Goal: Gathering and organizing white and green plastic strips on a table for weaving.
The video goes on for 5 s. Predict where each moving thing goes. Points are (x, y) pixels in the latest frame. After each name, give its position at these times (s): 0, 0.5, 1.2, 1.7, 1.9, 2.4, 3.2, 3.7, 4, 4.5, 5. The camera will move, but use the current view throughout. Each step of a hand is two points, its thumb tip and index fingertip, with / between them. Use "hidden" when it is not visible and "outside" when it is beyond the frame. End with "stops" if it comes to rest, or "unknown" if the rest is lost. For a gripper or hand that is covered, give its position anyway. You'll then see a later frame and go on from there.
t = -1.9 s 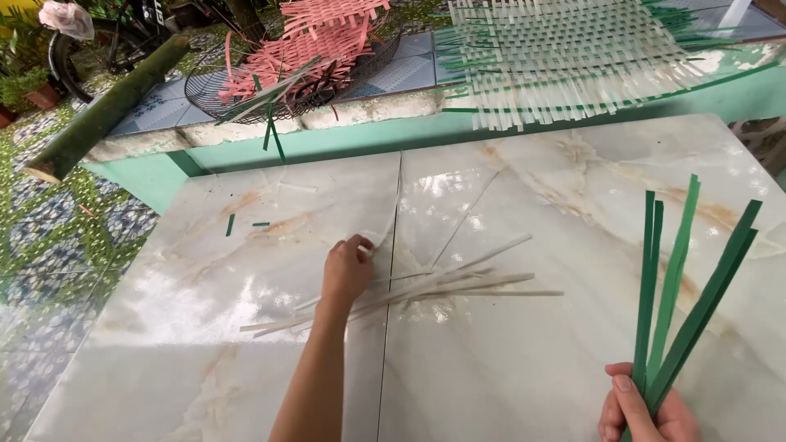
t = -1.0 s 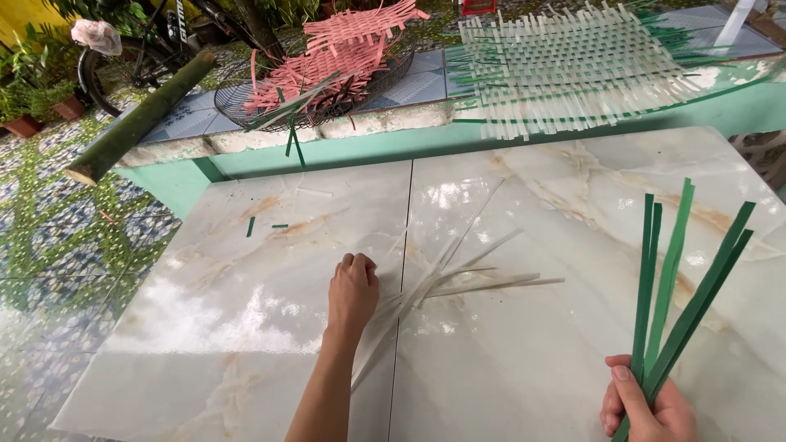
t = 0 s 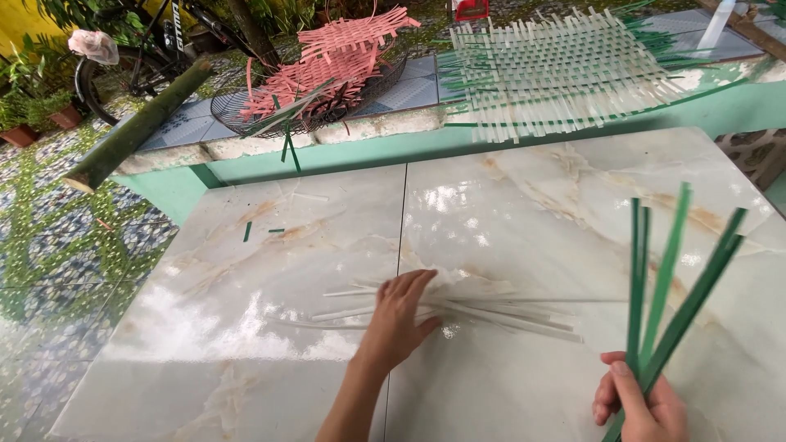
bunch of white plastic strips: (442, 307) (441, 308) (457, 316) (463, 325) (458, 323) (461, 312) (332, 290) (366, 288) (367, 292) (363, 278) (337, 301)
bunch of green plastic strips: (657, 317) (711, 313) (575, 247) (670, 292) (701, 342) (710, 330) (716, 332) (713, 332) stops
left hand: (440, 321)/(435, 274) (219, 301)/(244, 294) (344, 268)/(365, 261) (431, 330)/(444, 299) (432, 328)/(438, 315) (439, 326)/(437, 321) (351, 293)/(382, 323) (397, 292)/(397, 322) (399, 292)/(401, 328) (401, 280)/(395, 327) (366, 299)/(380, 328)
right hand: (619, 361)/(602, 362) (706, 284)/(684, 290) (556, 276)/(535, 285) (648, 305)/(626, 314) (670, 357)/(649, 361) (661, 362)/(643, 366) (666, 356)/(644, 358) stops

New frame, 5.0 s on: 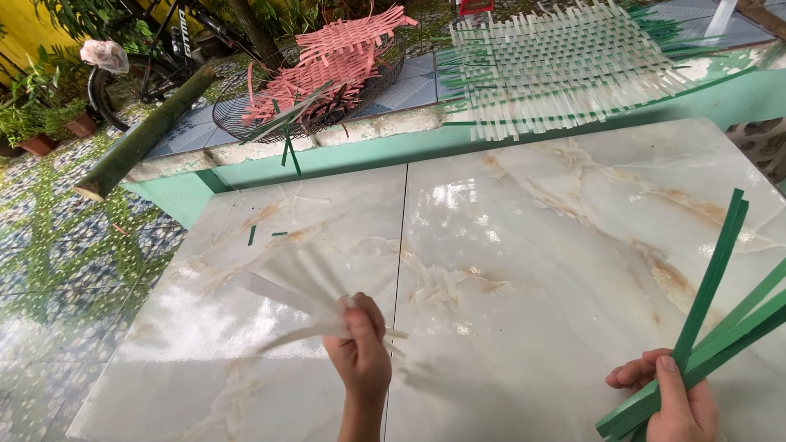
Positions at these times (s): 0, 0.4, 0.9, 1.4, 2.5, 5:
bunch of white plastic strips: (329, 307) (323, 314) (345, 302) (331, 293) (372, 264) (701, 343)
bunch of green plastic strips: (715, 333) (713, 333) (711, 332) (710, 332) (709, 329) (750, 285)
left hand: (354, 306)/(369, 335) (352, 308)/(363, 336) (374, 301)/(388, 320) (360, 296)/(360, 329) (390, 280)/(373, 324) unknown
right hand: (665, 357)/(644, 357) (662, 358)/(642, 358) (662, 356)/(641, 357) (664, 354)/(642, 357) (662, 355)/(639, 356) (627, 372)/(631, 419)

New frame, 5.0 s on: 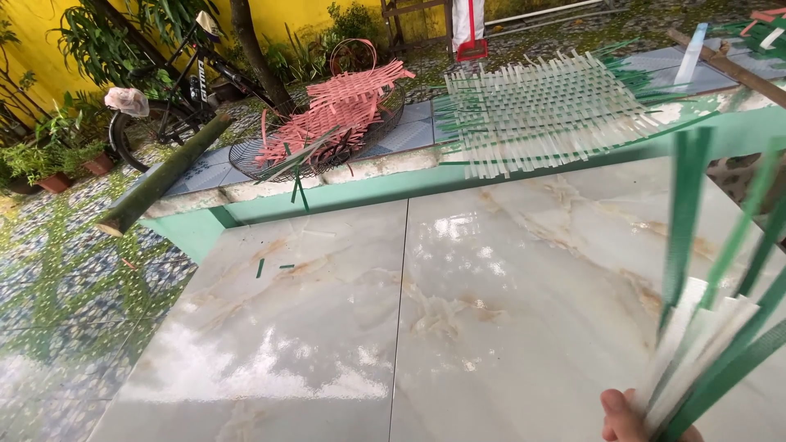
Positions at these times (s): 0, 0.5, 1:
bunch of white plastic strips: (675, 362) (701, 372) (684, 359)
bunch of green plastic strips: (712, 307) (750, 304) (744, 317)
right hand: (610, 392)/(618, 439) (643, 391)/(647, 437) (667, 407)/(640, 434)

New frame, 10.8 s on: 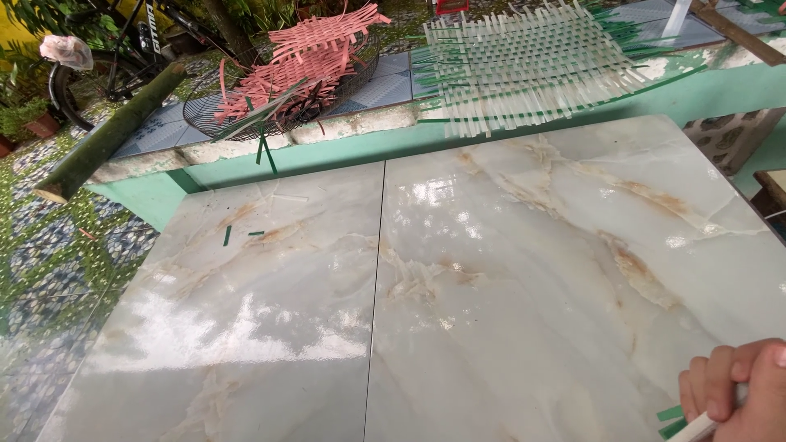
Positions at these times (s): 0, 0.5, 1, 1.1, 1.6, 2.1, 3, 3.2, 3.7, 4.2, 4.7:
bunch of white plastic strips: (725, 408) (725, 386) (445, 307) (382, 304) (386, 284) (384, 284) (386, 282) stops
bunch of green plastic strips: (673, 420) (769, 381) (749, 347) (753, 331) (527, 307) (546, 296) (579, 301) (582, 304) (587, 300) (624, 288) (630, 283)
right hand: (773, 344)/(734, 377) (738, 343)/(704, 380) outside/(694, 343) (744, 327)/(684, 335) (542, 372)/(533, 373) (557, 359)/(540, 346) (565, 352)/(567, 375) (572, 349)/(549, 333) (578, 343)/(560, 358) (595, 332)/(600, 375) (614, 329)/(599, 372)

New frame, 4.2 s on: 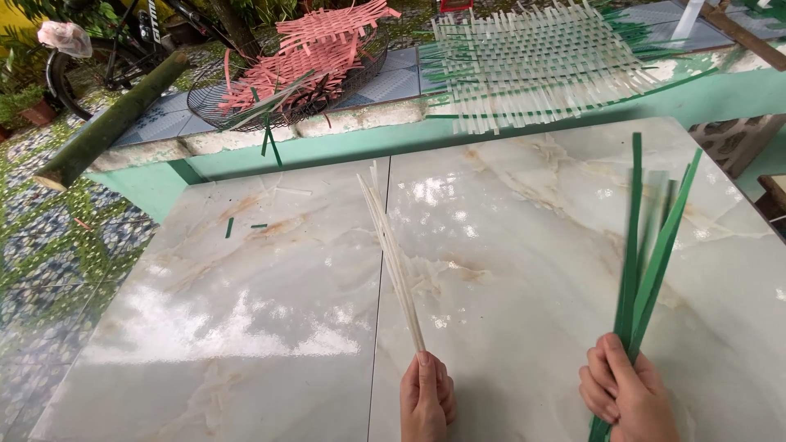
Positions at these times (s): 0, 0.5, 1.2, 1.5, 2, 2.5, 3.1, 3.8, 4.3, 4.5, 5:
bunch of white plastic strips: (399, 277) (398, 275) (400, 275) (399, 277) (399, 277) (400, 275) (401, 275) (401, 276) (404, 275) (424, 279) (443, 277)
bunch of green plastic strips: (639, 289) (643, 284) (751, 294) (733, 280) (731, 288) (696, 288) (724, 292) (733, 293) (574, 277) (527, 280) (503, 292)
left hand: (422, 352)/(437, 384) (421, 353)/(435, 388) (422, 351)/(433, 386) (423, 351)/(435, 388) (422, 351)/(434, 387) (423, 351)/(436, 386) (423, 352)/(435, 387) (423, 352)/(436, 387) (425, 352)/(440, 387) (433, 355)/(451, 386) (445, 359)/(463, 382)
right hand: (608, 332)/(612, 375) (626, 329)/(610, 372) (658, 349)/(656, 409) (639, 356)/(623, 367) (645, 348)/(632, 384) (634, 349)/(622, 366) (693, 375)/(651, 399) (627, 349)/(629, 409) (567, 355)/(583, 372) (564, 355)/(591, 384) (556, 360)/(575, 382)

